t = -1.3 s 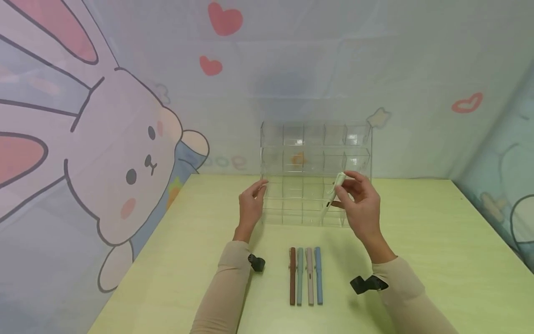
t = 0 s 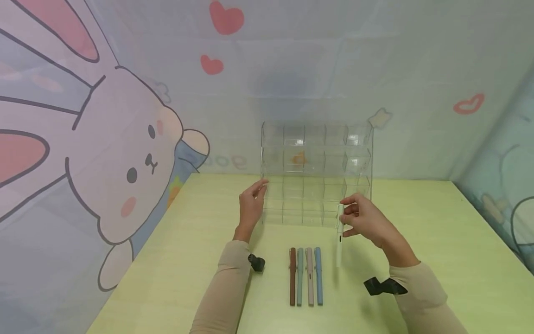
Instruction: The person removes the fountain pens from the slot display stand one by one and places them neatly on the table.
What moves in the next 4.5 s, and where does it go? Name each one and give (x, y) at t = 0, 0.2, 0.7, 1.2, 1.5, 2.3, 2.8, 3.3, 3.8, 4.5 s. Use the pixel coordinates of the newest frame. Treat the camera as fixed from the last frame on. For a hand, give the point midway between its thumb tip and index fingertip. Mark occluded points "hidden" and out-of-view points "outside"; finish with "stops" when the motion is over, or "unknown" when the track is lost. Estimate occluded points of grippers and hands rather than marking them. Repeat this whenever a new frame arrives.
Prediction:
white fountain pen: (340, 236) (339, 238) (340, 250) (337, 260) (336, 264) (333, 269) (331, 273) (328, 275) stops
right hand: (333, 207) (333, 210) (331, 222) (330, 231) (329, 234) (325, 240) (323, 245) (322, 248) stops

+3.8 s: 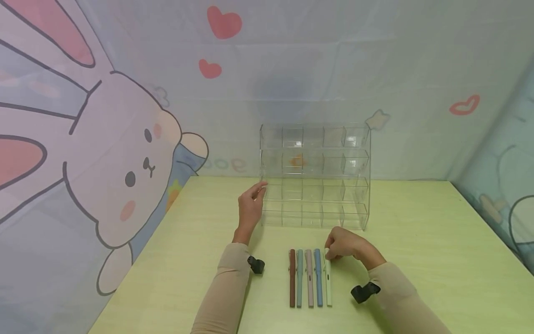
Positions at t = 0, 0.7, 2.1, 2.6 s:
right hand: (321, 251) (322, 252) (321, 247) (323, 238)

